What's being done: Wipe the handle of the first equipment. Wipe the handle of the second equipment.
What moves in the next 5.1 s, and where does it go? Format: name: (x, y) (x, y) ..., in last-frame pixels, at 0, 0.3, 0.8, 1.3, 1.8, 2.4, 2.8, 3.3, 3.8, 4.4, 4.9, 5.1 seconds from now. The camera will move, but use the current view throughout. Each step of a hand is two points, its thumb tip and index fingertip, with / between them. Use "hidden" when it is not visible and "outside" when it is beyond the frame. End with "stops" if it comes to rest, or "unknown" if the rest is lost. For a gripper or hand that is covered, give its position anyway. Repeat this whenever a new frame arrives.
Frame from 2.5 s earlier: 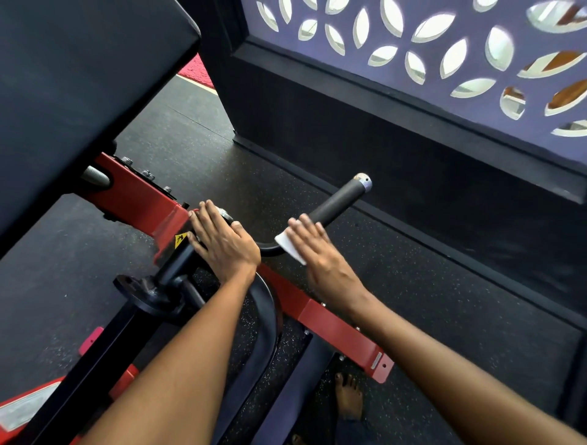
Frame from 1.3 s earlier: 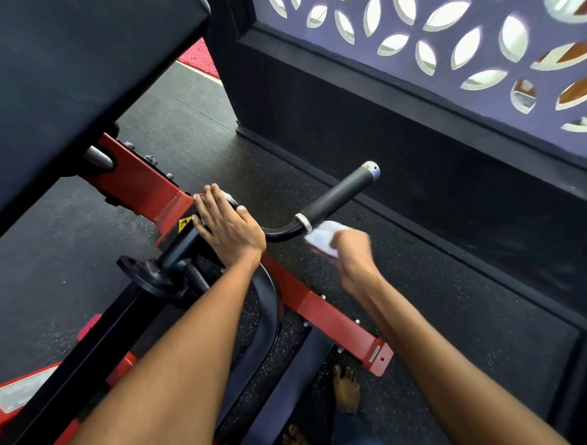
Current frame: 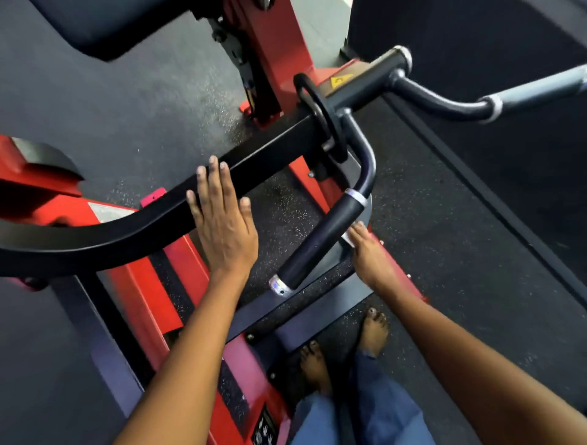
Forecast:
white cleaning wipe: (349, 239) (335, 262) (345, 252) (289, 308) (364, 252) hidden hidden hidden hidden hidden hidden hidden
left hand: (239, 193)/(215, 164) (244, 192)/(214, 166) (246, 192)/(215, 170) (244, 197)/(214, 171) (216, 228)/(201, 179) unknown
right hand: (364, 252)/(349, 224) (351, 271)/(336, 244) (358, 262)/(344, 237) (301, 306)/(289, 302) (368, 262)/(356, 261) unknown

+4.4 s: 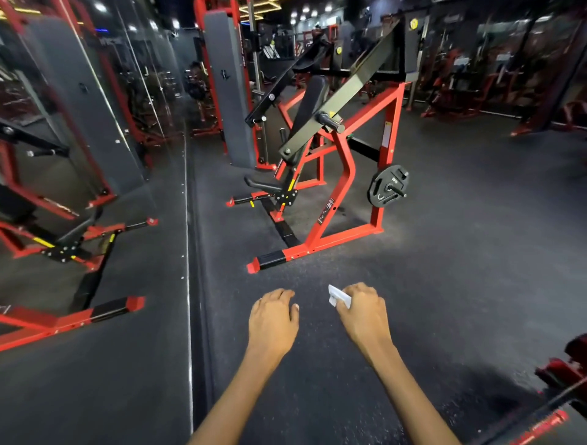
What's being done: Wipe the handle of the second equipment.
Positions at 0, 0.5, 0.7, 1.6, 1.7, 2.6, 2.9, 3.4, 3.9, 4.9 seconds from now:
white cleaning wipe: (338, 295) (306, 243) (304, 237) (266, 174) (261, 167) (238, 135) (228, 124) (233, 118) (243, 113) (260, 118)
left hand: (293, 295)/(292, 281) (273, 241)/(274, 233) (273, 237)/(275, 230) (247, 172)/(248, 169) (244, 167)/(245, 165) (225, 132)/(225, 133) (215, 122)/(216, 123) (223, 116)/(225, 116) (238, 114)/(240, 113) (253, 113)/(256, 109)
right hand: (336, 290)/(341, 290) (307, 243)/(311, 246) (306, 235)/(311, 238) (265, 172)/(269, 175) (260, 165)/(265, 169) (238, 133)/(239, 134) (228, 123)/(230, 125) (233, 118)/(233, 119) (243, 113)/(244, 114) (256, 120)/(259, 120)

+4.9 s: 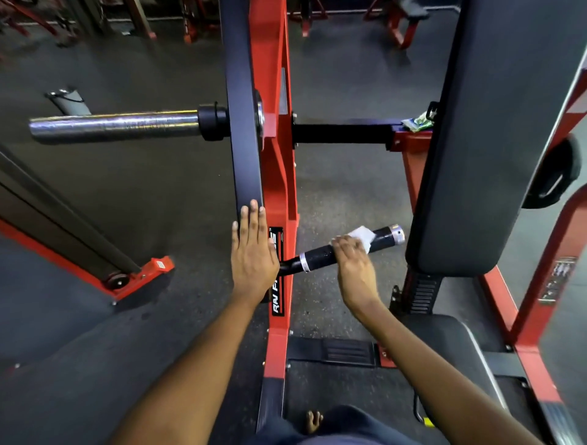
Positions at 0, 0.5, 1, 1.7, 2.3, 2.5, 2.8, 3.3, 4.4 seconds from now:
white cleaning wipe: (360, 239) (357, 238) (338, 218) (346, 205) (349, 196) (346, 198) (349, 213) (349, 200) (362, 195)
left hand: (266, 237)/(254, 208) (266, 238)/(254, 208) (336, 197)/(340, 201) (339, 183)/(342, 194) (338, 188)/(339, 189) (333, 196)/(335, 188) (339, 179)/(350, 199) (340, 172)/(345, 177) (353, 181)/(356, 164)
right hand: (347, 260)/(338, 245) (350, 253)/(345, 240) (350, 202)/(348, 196) (362, 189)/(357, 193) (368, 194)/(351, 189) (354, 197)/(353, 181) (359, 186)/(361, 204) (365, 187)/(378, 184) (377, 188)/(380, 165)

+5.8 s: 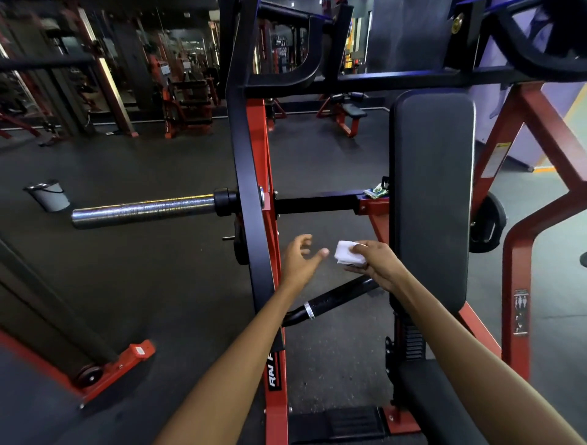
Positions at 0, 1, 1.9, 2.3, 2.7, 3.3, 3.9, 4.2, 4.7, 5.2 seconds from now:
white cleaning wipe: (349, 253) (364, 273) (315, 301) hidden hidden hidden (343, 307) (382, 287) (379, 278) (345, 268)
left hand: (324, 253)/(311, 238) (276, 277)/(259, 257) stops
right hand: (349, 253)/(346, 253) (384, 287)/(370, 266) (357, 315)/(330, 287) (327, 327)/(303, 304) (336, 304)/(323, 289) (310, 310)/(302, 304) (332, 315)/(329, 307) (378, 294)/(374, 287) (383, 304)/(379, 275) (369, 300)/(348, 270)

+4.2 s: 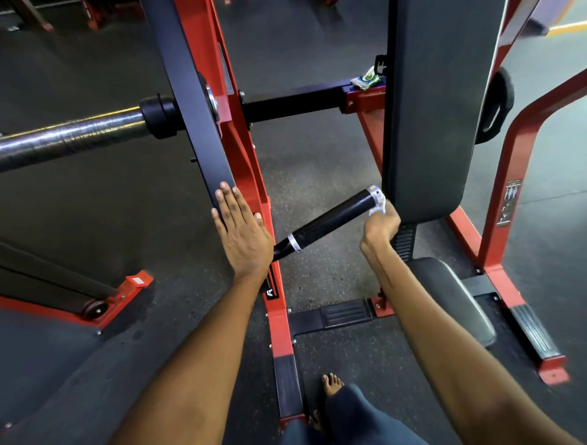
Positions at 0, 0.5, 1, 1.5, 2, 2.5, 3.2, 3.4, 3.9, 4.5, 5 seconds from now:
white cleaning wipe: (378, 206) (375, 198) (334, 190) (287, 232) (279, 235) (291, 227) (296, 224) (283, 235) (359, 217) (563, 222) outside
left hand: (252, 213)/(225, 190) (252, 215)/(225, 191) (251, 214)/(225, 190) (251, 215)/(225, 191) (251, 215)/(225, 192) (251, 214)/(225, 191) (253, 212)/(226, 192) (257, 210)/(227, 192) (308, 198)/(298, 177) (528, 216)/(513, 184) outside
right hand: (373, 216)/(369, 207) (380, 227)/(376, 194) (363, 225)/(338, 193) (325, 227)/(296, 215) (300, 238)/(282, 232) (294, 226)/(297, 225) (306, 230)/(302, 229) (299, 238)/(286, 230) (366, 212)/(362, 210) (582, 247)/(571, 219) outside

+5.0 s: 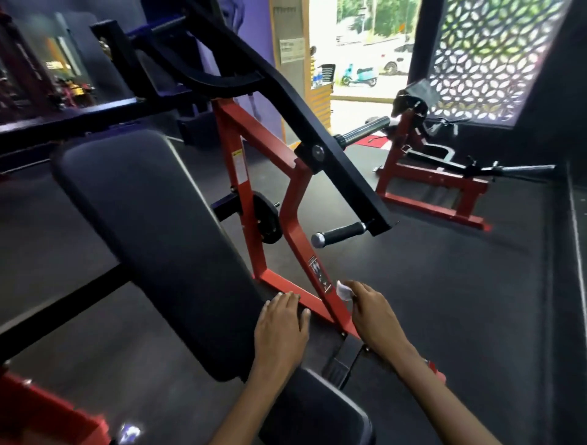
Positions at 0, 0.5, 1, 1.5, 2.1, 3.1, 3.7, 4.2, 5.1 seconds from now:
white cleaning wipe: (344, 291) (362, 244) (366, 216) (339, 227) hidden hidden (358, 235) (355, 238) (339, 217)
left hand: (307, 302)/(297, 282) (322, 219)/(319, 205) (356, 176)/(355, 162) (355, 173)/(354, 158) (353, 179)/(354, 166) stops
right hand: (348, 291)/(341, 284) (369, 244)/(361, 239) (367, 214)/(364, 216) (345, 247)/(336, 228) (333, 234)/(324, 231) (337, 233)/(332, 229) (354, 238)/(353, 232) (352, 241)/(350, 234) (350, 227)/(341, 219)

